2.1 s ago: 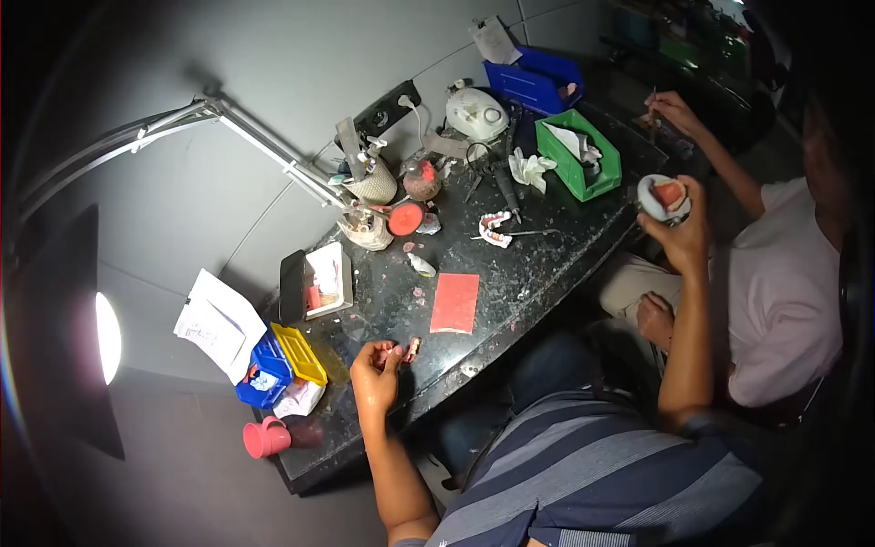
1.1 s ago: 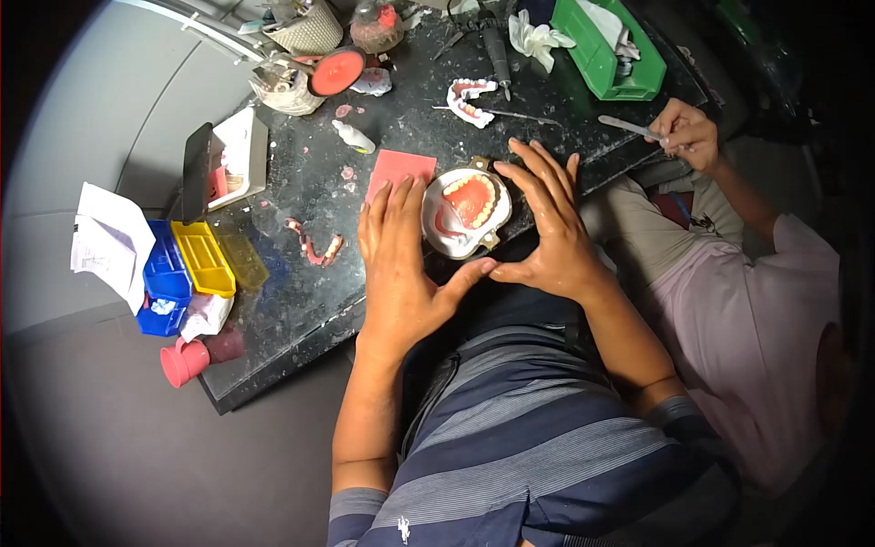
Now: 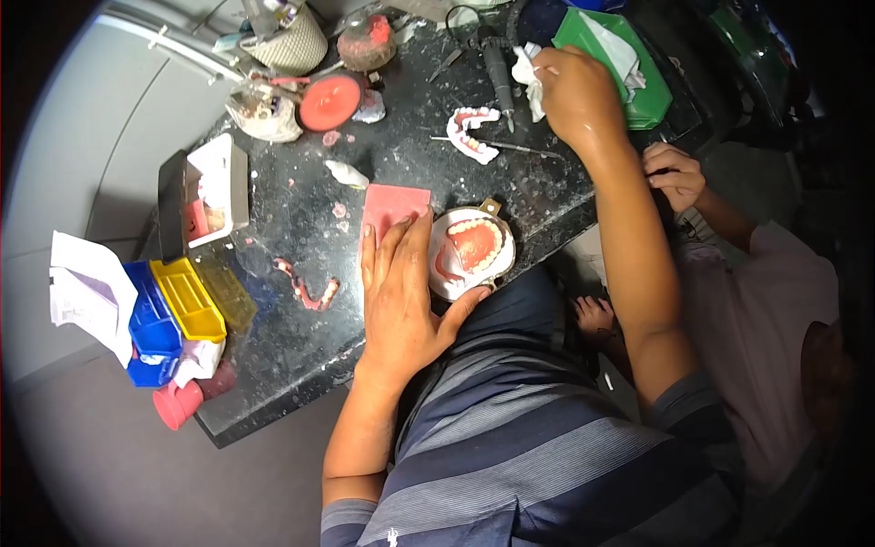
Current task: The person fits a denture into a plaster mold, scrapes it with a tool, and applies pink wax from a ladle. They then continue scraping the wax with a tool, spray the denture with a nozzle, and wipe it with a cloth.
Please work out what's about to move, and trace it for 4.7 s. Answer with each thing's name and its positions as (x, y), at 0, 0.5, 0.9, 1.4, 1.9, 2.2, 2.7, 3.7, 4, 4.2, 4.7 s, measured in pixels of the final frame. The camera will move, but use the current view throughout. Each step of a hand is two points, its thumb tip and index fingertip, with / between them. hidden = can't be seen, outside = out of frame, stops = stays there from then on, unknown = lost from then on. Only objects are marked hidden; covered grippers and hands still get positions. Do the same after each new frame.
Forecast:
crumpled white tissue: (529, 75) (457, 207) (542, 160) (529, 131) (529, 131) (529, 131) hidden hidden hidden hidden hidden
left hand: (479, 293)/(427, 213) (475, 288)/(426, 232) stops
right hand: (540, 71)/(539, 64) (479, 219)/(481, 215) (553, 170)/(548, 139) (481, 237)/(474, 208) (478, 223)/(471, 213) (474, 230)/(467, 217) (474, 228)/(461, 215) (474, 229)/(463, 214) stops

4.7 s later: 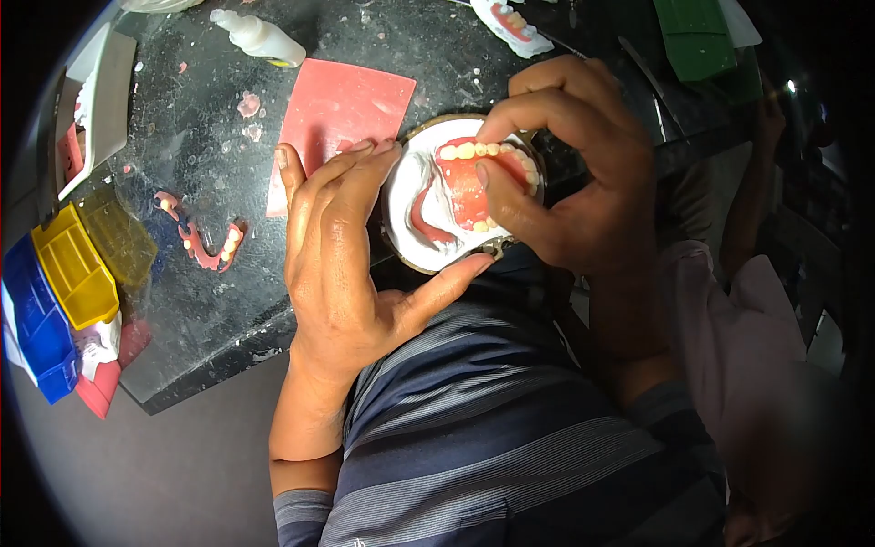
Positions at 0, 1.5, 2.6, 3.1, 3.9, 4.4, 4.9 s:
right hand: (502, 164)/(496, 136) (516, 162)/(510, 141) (526, 171)/(546, 150) (522, 165)/(543, 159) (529, 179)/(549, 170) (530, 192)/(558, 184) (530, 187)/(559, 192)

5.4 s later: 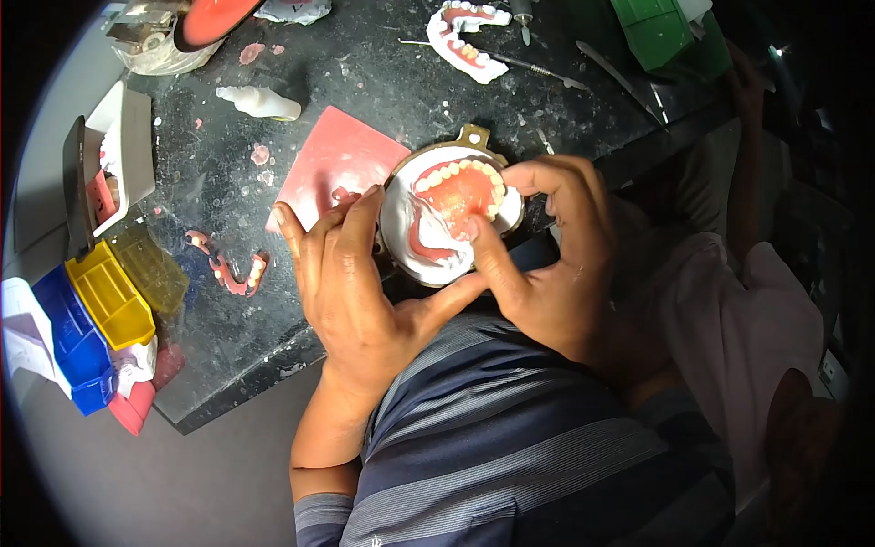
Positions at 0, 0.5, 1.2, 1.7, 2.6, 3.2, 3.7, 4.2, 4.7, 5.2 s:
brass flask with plaster mold and denture: (450, 212) (457, 230) (452, 224) stops
pink wax sheet: (339, 167) (334, 187) stops
left hand: (475, 263)/(376, 190) (496, 296)/(409, 200) (505, 286)/(401, 169) (504, 272)/(401, 171) (504, 283)/(402, 170) (506, 285)/(401, 171) (507, 288)/(401, 171) (493, 283)/(405, 173) (494, 282)/(403, 172) (501, 285)/(406, 171)
right hand: (474, 227)/(509, 186) (482, 200)/(472, 161) (474, 193)/(464, 174) (474, 194)/(460, 173) (468, 192)/(459, 168) (454, 195)/(447, 176) (457, 191)/(449, 176) (459, 190)/(450, 175) (451, 193)/(448, 174) (449, 197)/(446, 178)

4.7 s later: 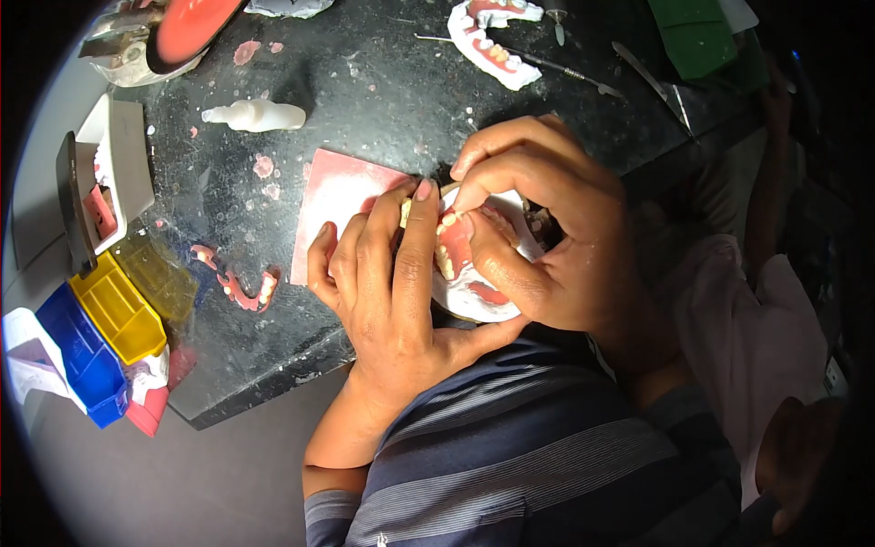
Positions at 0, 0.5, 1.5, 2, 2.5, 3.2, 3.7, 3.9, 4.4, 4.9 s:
left hand: (515, 301)/(422, 190) (522, 305)/(426, 190) (509, 295)/(424, 190) (525, 301)/(424, 190) (511, 293)/(426, 190) (502, 288)/(428, 187) unknown
right hand: (476, 217)/(474, 200) (474, 222)/(472, 205) (508, 231)/(507, 208) (510, 231)/(510, 208) (497, 239)/(512, 217) (498, 231)/(511, 216) (502, 235)/(516, 217) (502, 237)/(516, 222) (510, 235)/(522, 219) (514, 243)/(525, 227)

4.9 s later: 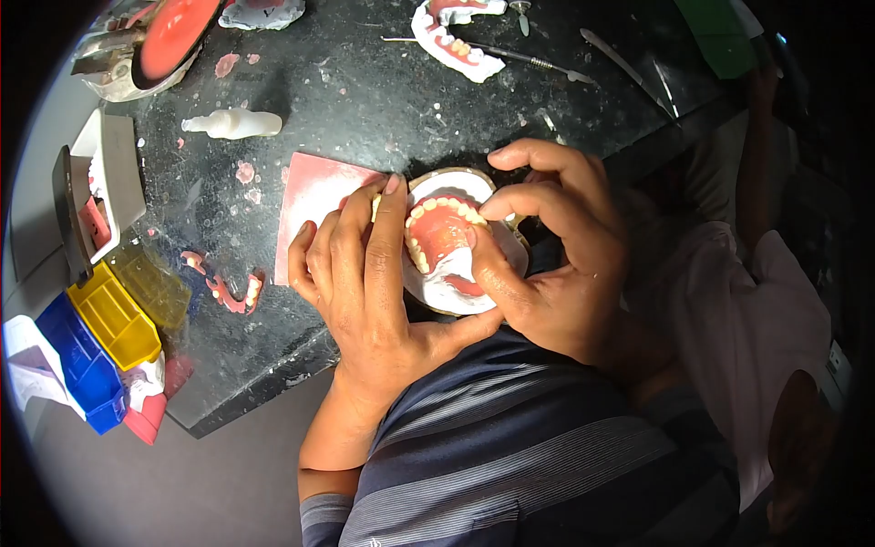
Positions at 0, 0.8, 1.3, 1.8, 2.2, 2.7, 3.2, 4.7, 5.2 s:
brass flask with plaster mold and denture: (455, 242) (456, 240) (457, 240) (457, 241) (456, 239) (445, 228) (442, 215) (444, 222) (444, 222)
pink wax sheet: (321, 197) (321, 197) (321, 197) (321, 197) (321, 197) (329, 187) (330, 198) (302, 226) (302, 226)
left hand: (494, 288)/(397, 183) (487, 287)/(400, 185) (484, 283)/(402, 185) (499, 296)/(400, 184) (501, 296)/(399, 187) (481, 301)/(341, 219) (432, 289)/(312, 227) unknown
right hand: (488, 234)/(495, 215) (494, 241)/(505, 227) (495, 241)/(505, 228) (539, 199)/(561, 170) (611, 164)/(626, 143) (584, 132)/(600, 103) (614, 205)/(622, 119) unknown

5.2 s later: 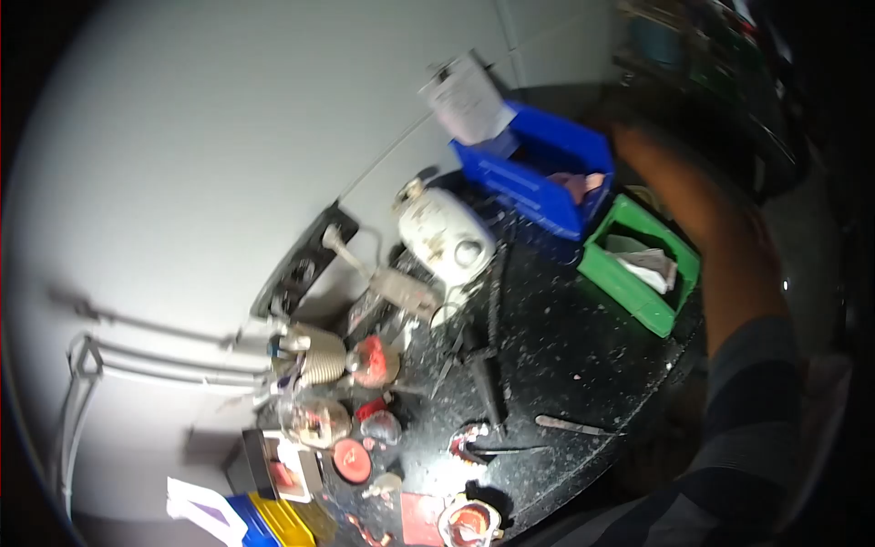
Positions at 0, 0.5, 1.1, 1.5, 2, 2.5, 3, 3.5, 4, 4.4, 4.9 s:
flat white paper napkin: hidden hidden (492, 483) (498, 484) (589, 311) (565, 303) stops
metal wax knife: (577, 427) (577, 427) (577, 427) (577, 427) (577, 427) (578, 420) (574, 503) outside outside outside outside

